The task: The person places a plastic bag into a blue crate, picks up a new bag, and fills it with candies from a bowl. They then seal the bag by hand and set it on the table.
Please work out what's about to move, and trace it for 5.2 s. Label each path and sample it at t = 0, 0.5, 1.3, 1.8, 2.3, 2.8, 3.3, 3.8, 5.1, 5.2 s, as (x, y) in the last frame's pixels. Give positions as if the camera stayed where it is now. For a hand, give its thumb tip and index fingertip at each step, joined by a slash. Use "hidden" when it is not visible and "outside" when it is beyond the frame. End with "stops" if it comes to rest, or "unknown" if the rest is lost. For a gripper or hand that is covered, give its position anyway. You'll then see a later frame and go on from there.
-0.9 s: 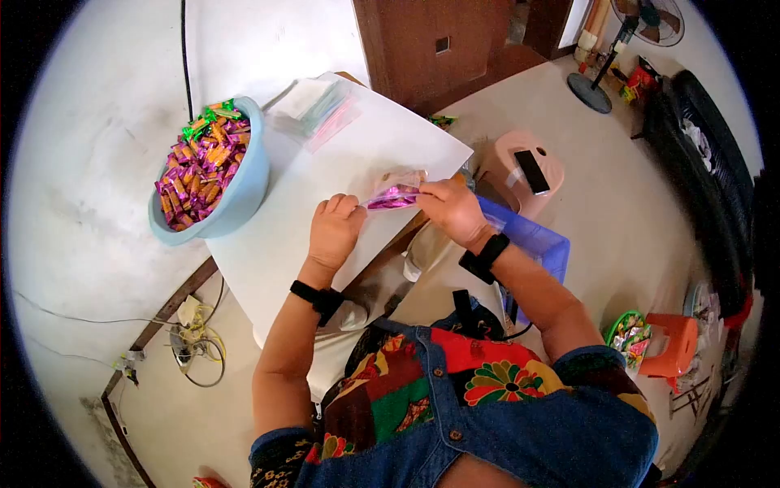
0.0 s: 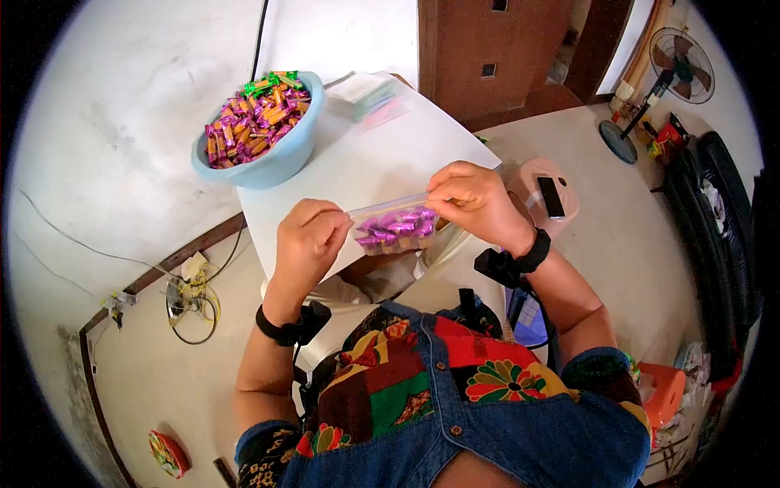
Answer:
clear zip bag of purple candies: (395, 227) (386, 243) (388, 230) (391, 243) (394, 243) (389, 234) (377, 245) (401, 259) (392, 277) (398, 276)
left hand: (345, 221)/(342, 219) (329, 227)/(320, 232) (319, 214)/(324, 217) (355, 214)/(350, 197) (355, 224)/(342, 224) (334, 217)/(331, 213) (314, 224)/(316, 216) (394, 231)/(390, 219) (384, 238)/(381, 235) (375, 244)/(373, 235)
right hand: (432, 203)/(434, 201) (431, 207)/(445, 209) (430, 165)/(426, 178) (414, 172)/(413, 186) (415, 198)/(407, 198) (425, 186)/(420, 190) (422, 183)/(419, 191) (408, 205)/(407, 212) (417, 250)/(418, 246) (419, 251)/(420, 246)

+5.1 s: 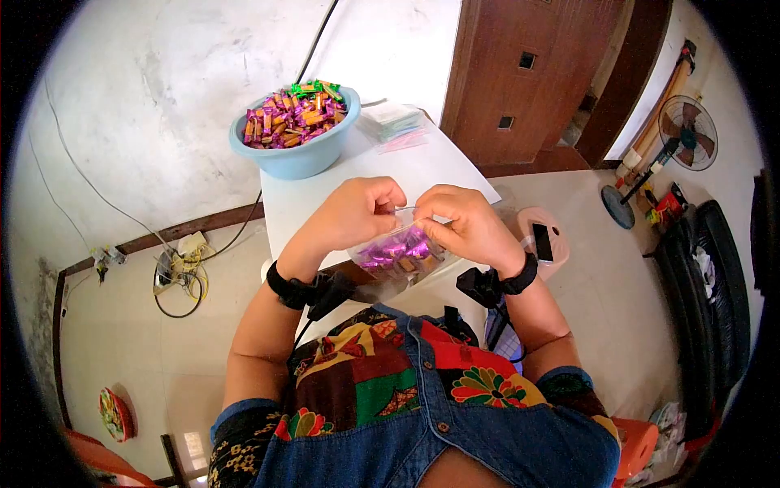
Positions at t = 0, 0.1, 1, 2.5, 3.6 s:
clear zip bag of purple candies: (397, 246) (402, 249) (417, 232) (404, 222) (389, 237)
left hand: (396, 216)/(394, 214) (387, 223)/(387, 215) (372, 223)/(373, 218) (359, 191)/(353, 195) (356, 195)/(367, 193)
right hand: (422, 225)/(424, 220) (423, 226)/(425, 222) (443, 210)/(448, 206) (455, 194)/(448, 185) (444, 202)/(444, 204)

